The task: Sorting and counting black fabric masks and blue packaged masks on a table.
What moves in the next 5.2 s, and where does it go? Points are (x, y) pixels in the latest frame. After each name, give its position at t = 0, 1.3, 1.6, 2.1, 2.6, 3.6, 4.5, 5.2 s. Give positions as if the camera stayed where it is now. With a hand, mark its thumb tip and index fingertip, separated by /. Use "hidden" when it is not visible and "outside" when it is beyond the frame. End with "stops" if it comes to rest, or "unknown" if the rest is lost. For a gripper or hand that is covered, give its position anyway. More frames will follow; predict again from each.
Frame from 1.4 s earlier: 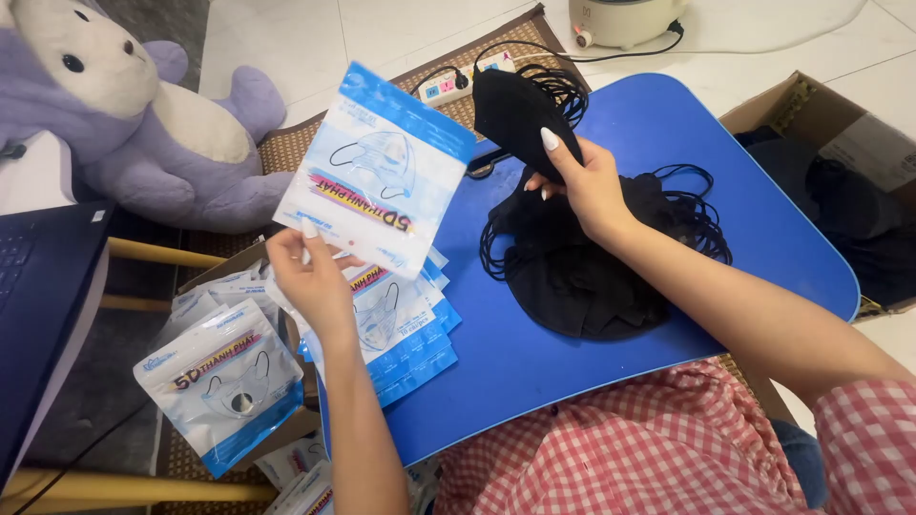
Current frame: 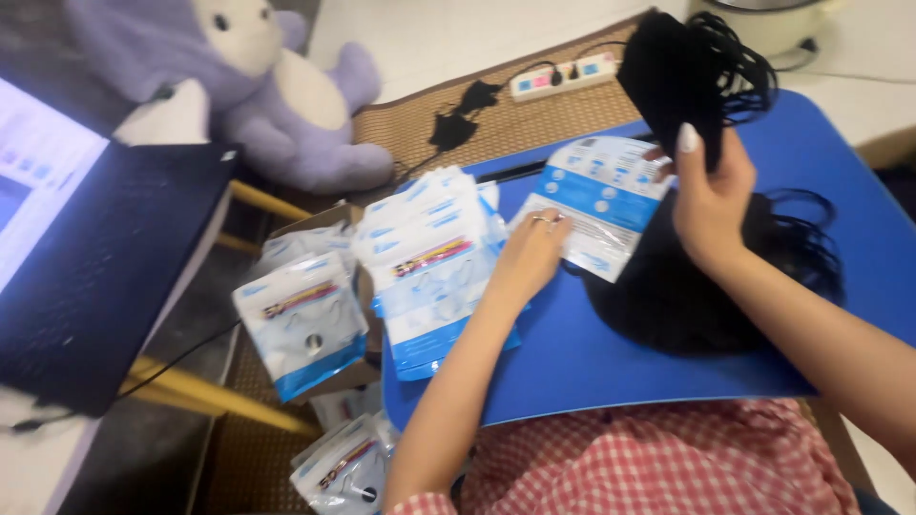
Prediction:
blue and white mask pouch: (594, 205) (535, 159) (531, 175) (488, 183) (476, 180) (495, 178) (531, 188) (550, 205)
neat stack of black masks: (678, 83) (561, 232) (550, 219) (569, 195) (572, 197) (586, 185) (610, 192) hidden
left hand: (551, 241)/(567, 229) (535, 231)/(533, 210) (567, 253)/(561, 255) (518, 223)/(519, 219) (506, 216)/(505, 210) (534, 224)/(535, 214) (570, 237)/(570, 238) (483, 194)/(480, 178)
right hand: (688, 130)/(679, 131) (582, 260)/(577, 265) (574, 229)/(571, 238) (581, 221)/(582, 193) (589, 216)/(591, 205) (594, 196)/(601, 204) (587, 212)/(579, 206) (601, 202)/(582, 173)

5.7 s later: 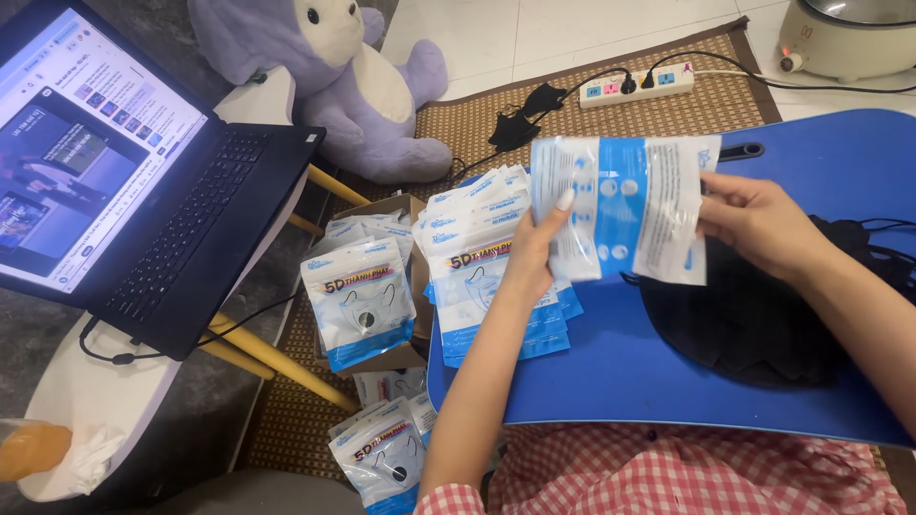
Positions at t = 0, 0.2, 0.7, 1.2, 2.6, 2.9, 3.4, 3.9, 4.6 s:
blue and white mask pouch: (624, 207) (630, 211) (621, 201) (660, 152) (646, 218) (649, 203) (651, 197) (662, 187) (621, 183)
left hand: (570, 197)/(569, 183) (587, 214)/(589, 194) (595, 212)/(590, 187) (581, 208)/(559, 178) (631, 204)/(606, 196) (600, 199)/(608, 201) (569, 200)/(594, 190) (640, 225)/(639, 216) (626, 234)/(595, 192)
right hand: (688, 207)/(665, 185) (689, 220)/(670, 215) (693, 189)/(679, 193) (709, 183)/(718, 161) (646, 246)/(650, 227) (664, 204)/(663, 219) (675, 188)/(664, 213) (680, 184)/(667, 216) (639, 252)/(616, 237)

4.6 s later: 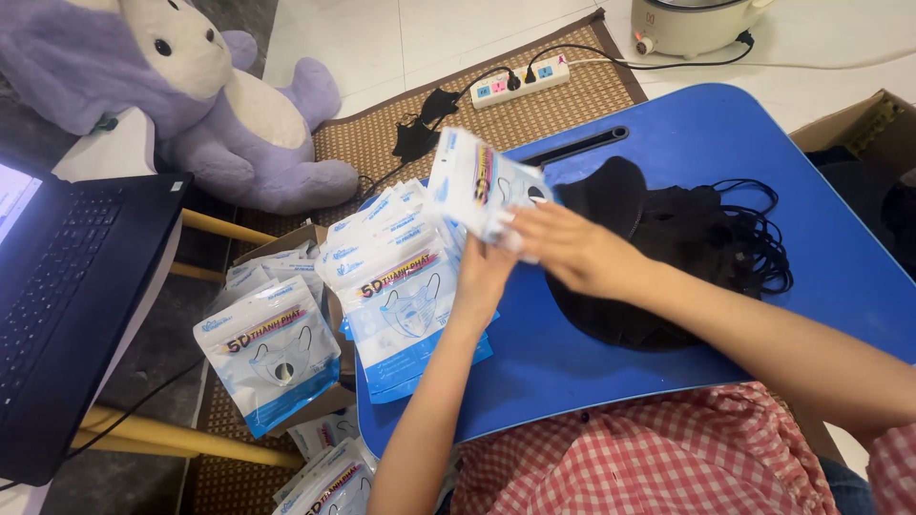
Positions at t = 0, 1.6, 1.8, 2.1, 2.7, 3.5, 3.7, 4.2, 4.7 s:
blue and white mask pouch: (487, 193) hidden (260, 354) stops
large bunch of black masks: hidden (854, 194) (854, 194) (854, 194) (904, 215) outside outside (794, 130) (689, 193)
right hand: (528, 251)/(502, 241) (835, 240)/(912, 178) (842, 271)/(883, 189) (828, 236)/(889, 157) (783, 228)/(837, 167) outside outside (877, 92)/(861, 37) (719, 128)/(739, 87)

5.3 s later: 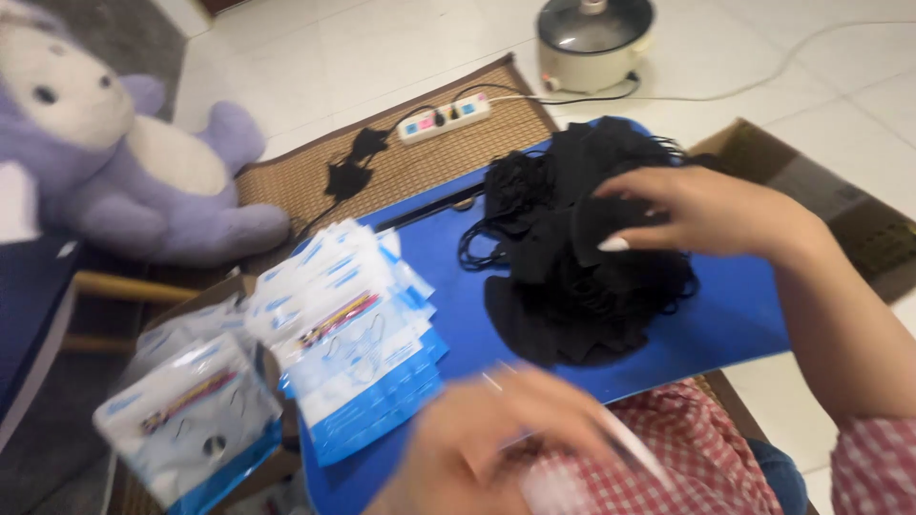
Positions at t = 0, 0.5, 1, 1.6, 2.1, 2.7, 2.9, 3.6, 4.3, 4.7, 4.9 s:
black fabric mask: (618, 229) (618, 229) (618, 229) (613, 157) (461, 209) (400, 244) (400, 247) (404, 248) stops
black fabric mask: hidden hidden hidden hidden hidden hidden (582, 163) (574, 165) (571, 135) (527, 200) (521, 205)
right hand: (616, 240)/(597, 196) (605, 247)/(583, 215) (612, 280)/(585, 196) (651, 133)/(652, 152) (487, 199)/(481, 179) (522, 166)/(509, 168) (615, 102)/(605, 90) (586, 166)/(591, 151) (593, 113)/(597, 109) (536, 166)/(535, 158) (535, 167)/(531, 158)

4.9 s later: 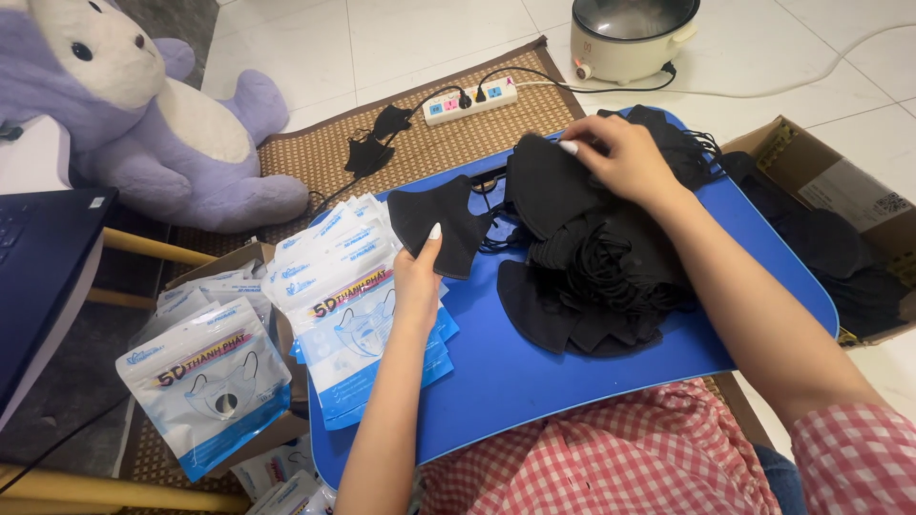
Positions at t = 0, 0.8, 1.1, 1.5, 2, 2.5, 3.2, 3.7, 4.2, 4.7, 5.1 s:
black fabric mask: (435, 225) (436, 225) (435, 226) (437, 227) (438, 227) (452, 236) (446, 241) hidden hidden hidden hidden
black fabric mask: (551, 186) (546, 188) (540, 187) (527, 199) (522, 195) (536, 191) (486, 244) (426, 234) (432, 234) (447, 240) (436, 234)
black fabric mask: hidden hidden hidden hidden hidden hidden (530, 172) (534, 196) (520, 165) (498, 218) (475, 230)
left hand: (439, 227)/(438, 222) (438, 233)/(437, 230) (438, 235)/(436, 233) (439, 236)/(437, 234) (437, 233)/(434, 230) (435, 225)/(441, 223) (465, 235)/(477, 234) (410, 225)/(410, 227) (415, 224)/(412, 228) (430, 220)/(441, 220) (432, 227)/(452, 227)
right hand: (569, 148)/(567, 138) (569, 155)/(572, 144) (555, 165)/(558, 143) (539, 209)/(559, 171) (547, 190)/(551, 176) (562, 174)/(553, 169) (502, 219)/(494, 213) (544, 176)/(559, 159) (549, 161)/(553, 146) (514, 204)/(501, 196) (509, 217)/(497, 204)

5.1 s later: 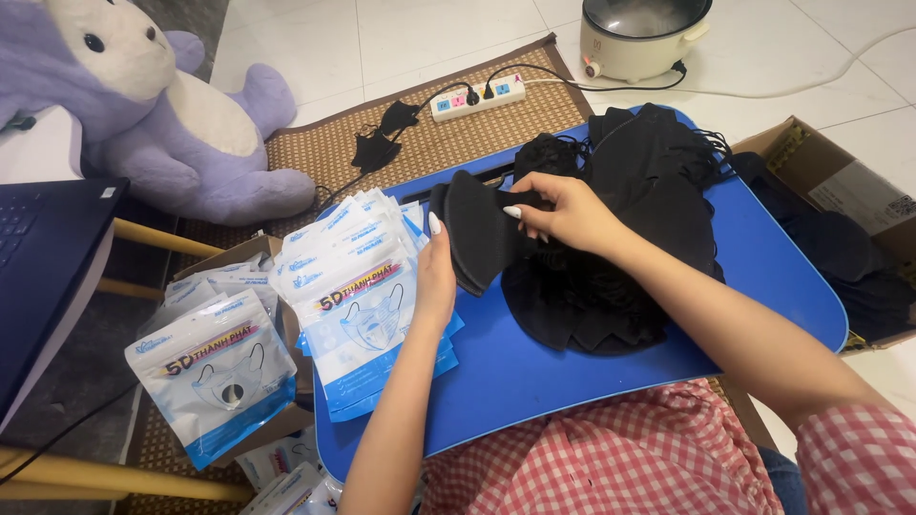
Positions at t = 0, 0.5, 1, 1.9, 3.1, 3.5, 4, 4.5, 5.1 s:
black fabric mask: (482, 226) (444, 225) (448, 225) (453, 229) (476, 236) hidden hidden hidden hidden
black fabric mask: (637, 154) (637, 154) (627, 157) (552, 169) (532, 143) (470, 224) (453, 225) stops
black fabric mask: hidden hidden hidden hidden (648, 147) (648, 147) (636, 149) (629, 151) (624, 116)
left hand: (440, 222)/(459, 222) (435, 219)/(431, 213) (439, 223)/(432, 215) (437, 217)/(435, 223) (451, 215)/(470, 221) (423, 218)/(455, 212) (436, 220)/(437, 221) stops
right hand: (516, 213)/(504, 200) (623, 96)/(616, 92) (621, 157)/(653, 130) (568, 155)/(574, 139) (563, 154)/(565, 131) (508, 238)/(477, 248) (603, 117)/(592, 124) (639, 160)/(677, 135) (639, 109)/(661, 95)

